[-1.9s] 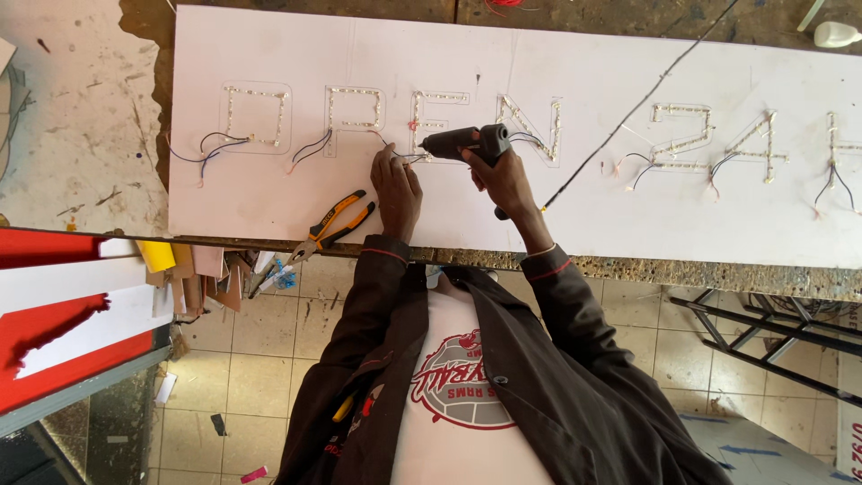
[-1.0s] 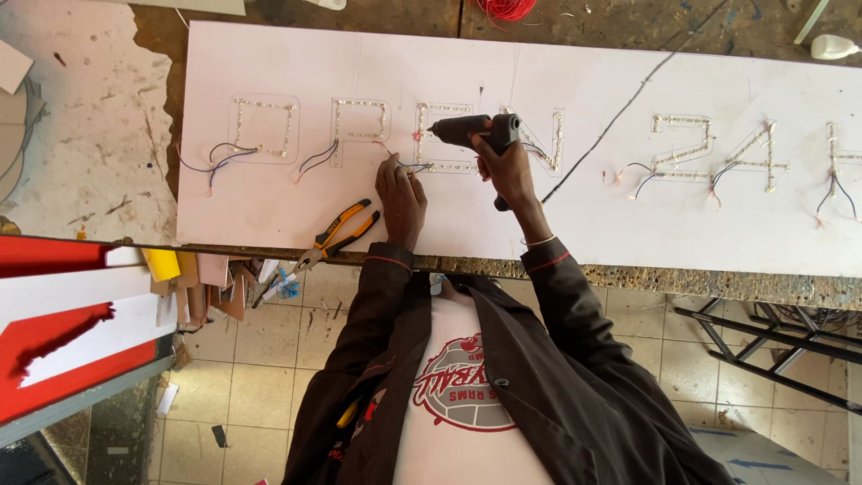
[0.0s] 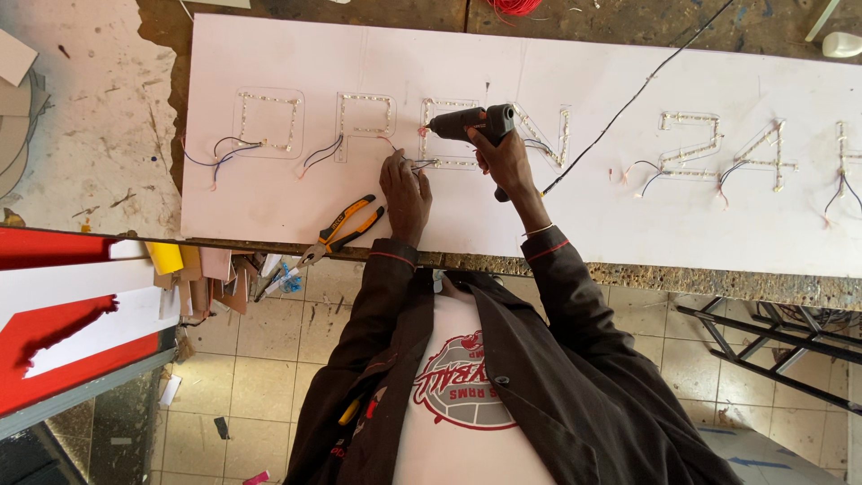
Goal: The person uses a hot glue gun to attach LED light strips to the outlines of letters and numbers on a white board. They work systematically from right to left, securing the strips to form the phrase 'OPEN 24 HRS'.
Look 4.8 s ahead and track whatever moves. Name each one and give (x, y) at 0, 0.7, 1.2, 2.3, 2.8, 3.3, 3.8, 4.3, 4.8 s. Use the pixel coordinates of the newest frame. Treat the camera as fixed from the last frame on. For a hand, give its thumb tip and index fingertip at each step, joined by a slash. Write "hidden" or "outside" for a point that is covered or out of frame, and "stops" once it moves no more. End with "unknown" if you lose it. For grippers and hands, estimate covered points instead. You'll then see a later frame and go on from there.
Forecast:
black hot glue gun: (474, 124) (478, 128) (498, 129) (527, 120) (517, 118) (474, 112) (437, 108) (387, 113) (386, 108)
right hand: (466, 130)/(478, 150) (472, 137)/(482, 145) (486, 135)/(491, 139) (517, 124)/(518, 139) (512, 123)/(514, 134) (464, 115)/(469, 137) (419, 124)/(439, 118) (381, 118)/(399, 124) (381, 115)/(399, 121)

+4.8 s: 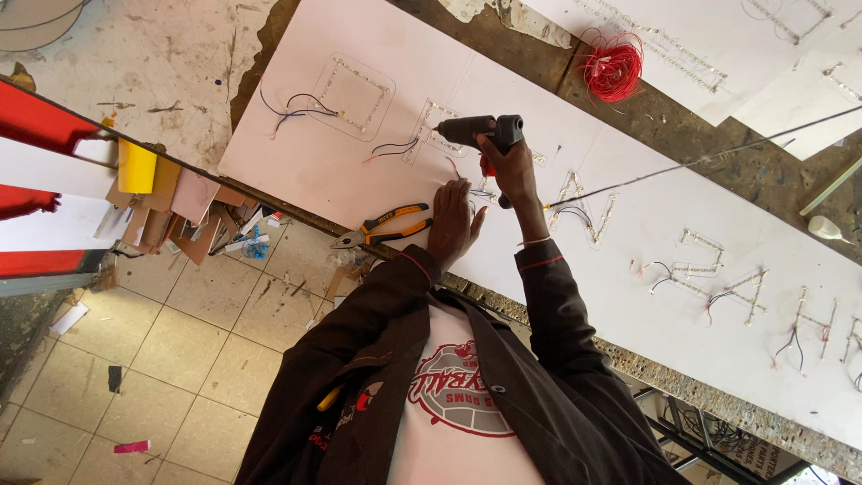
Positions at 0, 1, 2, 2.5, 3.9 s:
black hot glue gun: (485, 131) (503, 128) (531, 184) (546, 200) (497, 116)
white sign board with LED letters: (568, 198) (568, 198) (628, 224) (641, 232) (642, 238)
left hand: (487, 207)/(470, 184) (479, 215)/(481, 199) (326, 148)/(315, 149) (353, 148)/(336, 154) (359, 151)/(342, 151)
right hand: (479, 136)/(490, 146) (496, 133)/(503, 152) (526, 189)/(531, 204) (539, 203)/(542, 221) (492, 119)/(504, 133)

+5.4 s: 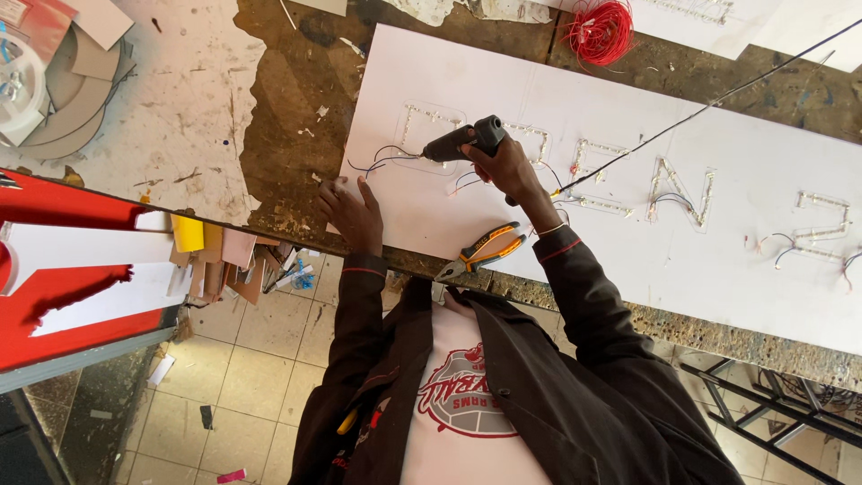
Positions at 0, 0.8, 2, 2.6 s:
black hot glue gun: (469, 140) (476, 145) (479, 141) (455, 130)
right hand: (461, 147)/(480, 166) (467, 153)/(486, 169) (476, 152)/(488, 156) (448, 138)/(470, 138)

